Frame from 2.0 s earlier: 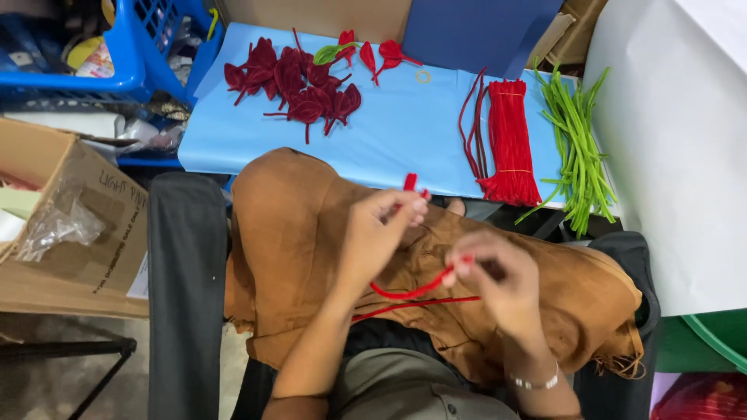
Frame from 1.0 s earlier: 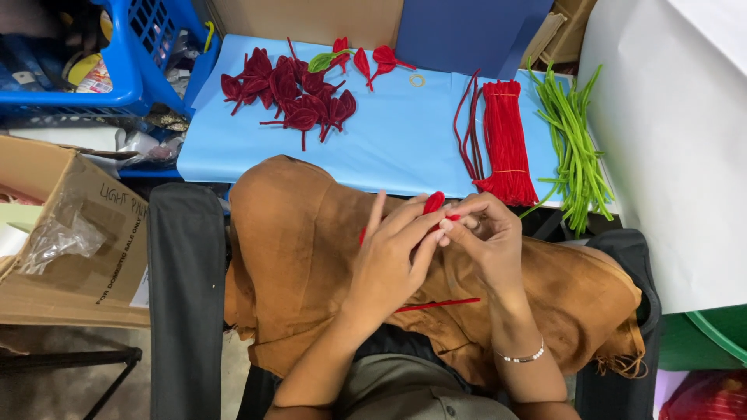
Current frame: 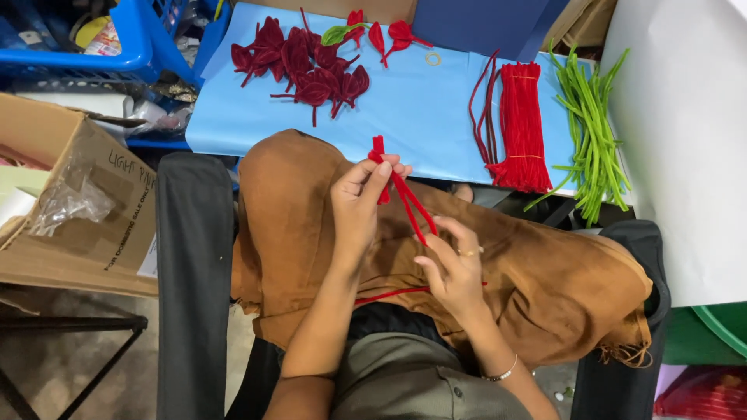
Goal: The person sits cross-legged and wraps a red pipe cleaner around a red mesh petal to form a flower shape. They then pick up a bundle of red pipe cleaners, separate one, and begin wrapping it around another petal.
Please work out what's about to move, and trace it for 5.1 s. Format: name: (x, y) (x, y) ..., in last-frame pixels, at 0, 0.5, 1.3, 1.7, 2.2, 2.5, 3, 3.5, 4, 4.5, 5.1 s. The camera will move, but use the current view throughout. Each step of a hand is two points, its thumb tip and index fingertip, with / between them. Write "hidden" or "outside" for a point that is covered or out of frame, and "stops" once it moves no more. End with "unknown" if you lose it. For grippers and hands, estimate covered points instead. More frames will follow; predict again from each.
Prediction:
short folded red pipe cleaner: (381, 170) (395, 188) (387, 184) (394, 191) (408, 196) (420, 205) (417, 188) (426, 195) (425, 200) (438, 205) (437, 196)
bent red pipe cleaner: (409, 201) (424, 207) (415, 205) (425, 207) (430, 229) (437, 232) (436, 211) (444, 211) (445, 203) (445, 203) (445, 214)
left hand: (385, 163)/(395, 161) (402, 180)/(414, 180) (394, 174)/(406, 173) (406, 177)/(414, 176) (421, 182)/(429, 179) (436, 193)/(442, 191) (438, 190)/(437, 185) (438, 207)/(447, 198) (443, 207)/(446, 202) (436, 215)/(433, 220) (455, 219)/(456, 191)
right hand: (418, 253)/(421, 234) (463, 229)/(458, 228) (448, 242)/(453, 229) (454, 239)/(462, 228) (462, 239)/(466, 218) (450, 238)/(431, 238) (441, 237)/(436, 232) (435, 218)/(436, 230) (438, 216)/(446, 211) (460, 218)/(457, 218) (446, 227)/(446, 233)

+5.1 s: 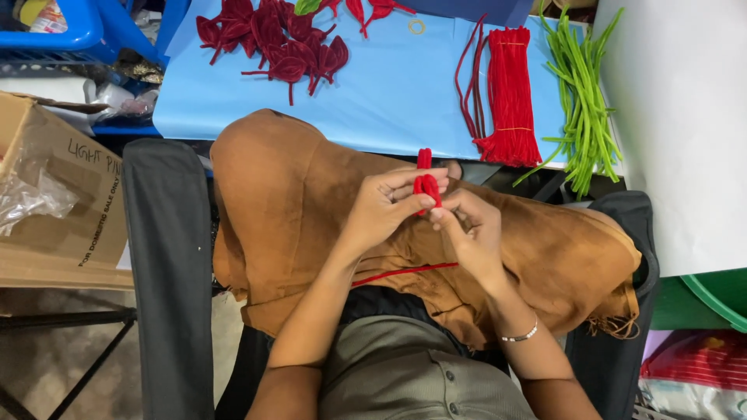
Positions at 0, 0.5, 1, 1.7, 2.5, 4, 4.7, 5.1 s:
short folded red pipe cleaner: (421, 175) (413, 183) (406, 199) (403, 194) (405, 211) (404, 180) (414, 185) (405, 182)
bent red pipe cleaner: (431, 194) (426, 201) (417, 213) (415, 208) (417, 226) (445, 177) (424, 183) (413, 180)
left hand: (441, 198)/(441, 168) (438, 207)/(437, 183) (431, 201)/(431, 190) (425, 196)/(428, 182) (423, 214)/(425, 207) (421, 190)/(429, 170) (432, 193)/(442, 180) (418, 189)/(432, 174)
right hand: (431, 207)/(432, 213) (418, 220)/(424, 231) (415, 226)/(421, 235) (418, 227)/(419, 238) (417, 248)/(419, 255) (438, 196)/(442, 182) (432, 197)/(431, 194) (427, 198)/(422, 194)

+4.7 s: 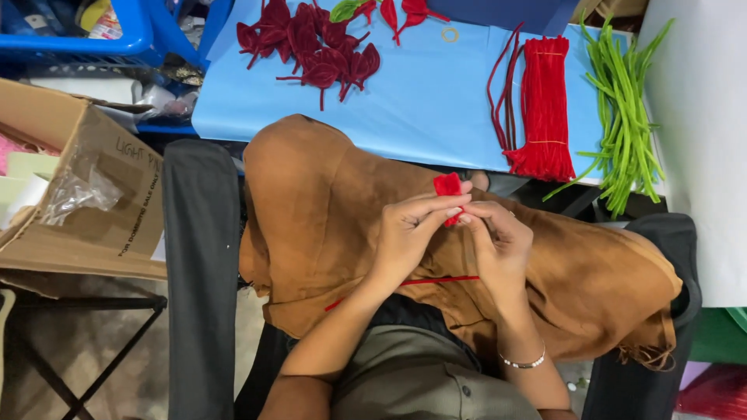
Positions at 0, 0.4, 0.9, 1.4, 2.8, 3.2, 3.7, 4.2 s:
short folded red pipe cleaner: (444, 199) (434, 195) (437, 205) (420, 200) (408, 219) (375, 195) (426, 234) (436, 233)
bent red pipe cleaner: (454, 198) (443, 194) (448, 205) (429, 200) (417, 219) (384, 195) (436, 236) (446, 235)
long red pipe cleaner: (416, 281) (416, 281) (416, 281) (416, 281) (450, 267) (455, 286) (450, 246) (452, 250)
left hand: (462, 209)/(474, 197) (448, 203)/(462, 189) (450, 213)/(465, 201) (435, 204)/(447, 190) (422, 215)/(434, 218) (389, 183)/(398, 185) (450, 234)/(452, 237) (458, 235)/(461, 233)
right hand: (461, 212)/(460, 209) (456, 212)/(451, 208) (442, 221)/(435, 237) (417, 267)/(417, 260) (446, 281)/(450, 257) (490, 307)/(473, 309) (448, 258)/(450, 278) (444, 256)/(458, 281)

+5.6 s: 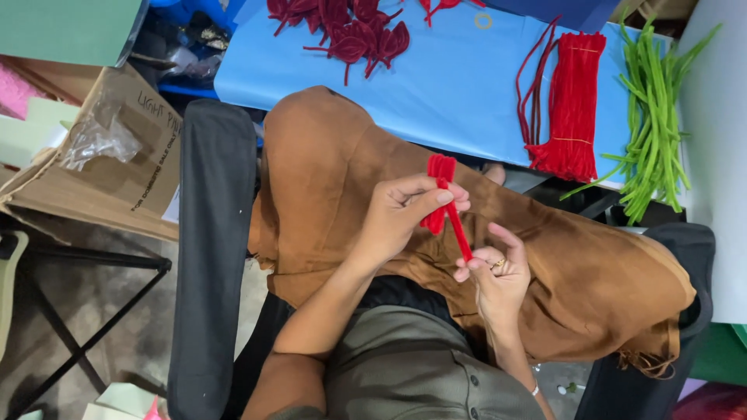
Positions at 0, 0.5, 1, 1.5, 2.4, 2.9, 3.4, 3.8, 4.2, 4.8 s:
short folded red pipe cleaner: (434, 194) (436, 198) (433, 200) (414, 191) (418, 175) (394, 169) (412, 182) (429, 190) (435, 190) (449, 203)
bent red pipe cleaner: (445, 195) (446, 200) (443, 202) (424, 192) (427, 176) (403, 167) (421, 182) (438, 190) (444, 191) (457, 205)
long red pipe cleaner: (459, 233) (458, 246) (461, 243) (451, 253) (459, 238) (487, 237) (474, 244) (486, 245) (560, 261) (554, 265)
left hand: (453, 191)/(461, 188) (456, 198)/(464, 197) (455, 205)/(461, 202) (428, 192)/(438, 194) (444, 179)/(447, 174) (414, 160)/(417, 165) (438, 177)/(435, 187) (454, 197)/(459, 188) (453, 200)/(465, 192) (457, 211)/(476, 208)
right hand: (470, 258)/(494, 228) (460, 272)/(476, 233) (471, 258)/(486, 259) (467, 278)/(489, 283) (457, 230)/(452, 233) (513, 226)/(501, 225) (452, 245)/(457, 229) (461, 243)/(464, 234) (525, 246)/(527, 239) (532, 256)/(532, 253)

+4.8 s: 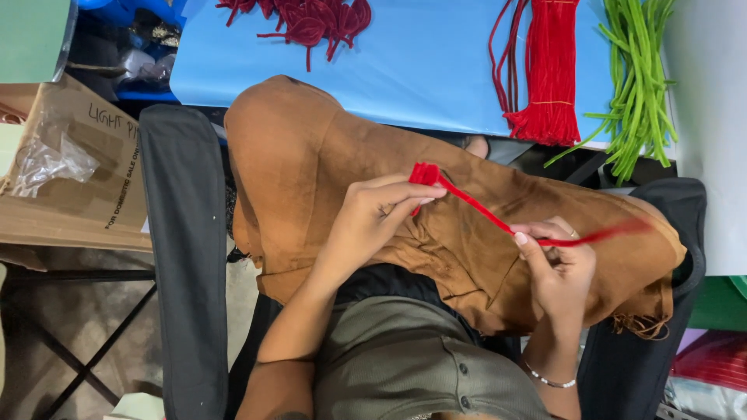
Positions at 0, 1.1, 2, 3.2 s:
short folded red pipe cleaner: (418, 188) (451, 224) (454, 229) (456, 215)
bent red pipe cleaner: (427, 189) (458, 226) (461, 232) (462, 216)
long red pipe cleaner: (537, 240) (472, 231) (505, 174) (511, 173)
left hand: (428, 195)/(446, 191) (446, 240)/(450, 247) (461, 244)/(475, 243) (447, 225)/(457, 236)
right hand: (517, 231)/(516, 228) (467, 222)/(462, 187) (512, 150)/(486, 162) (453, 212)/(452, 195)

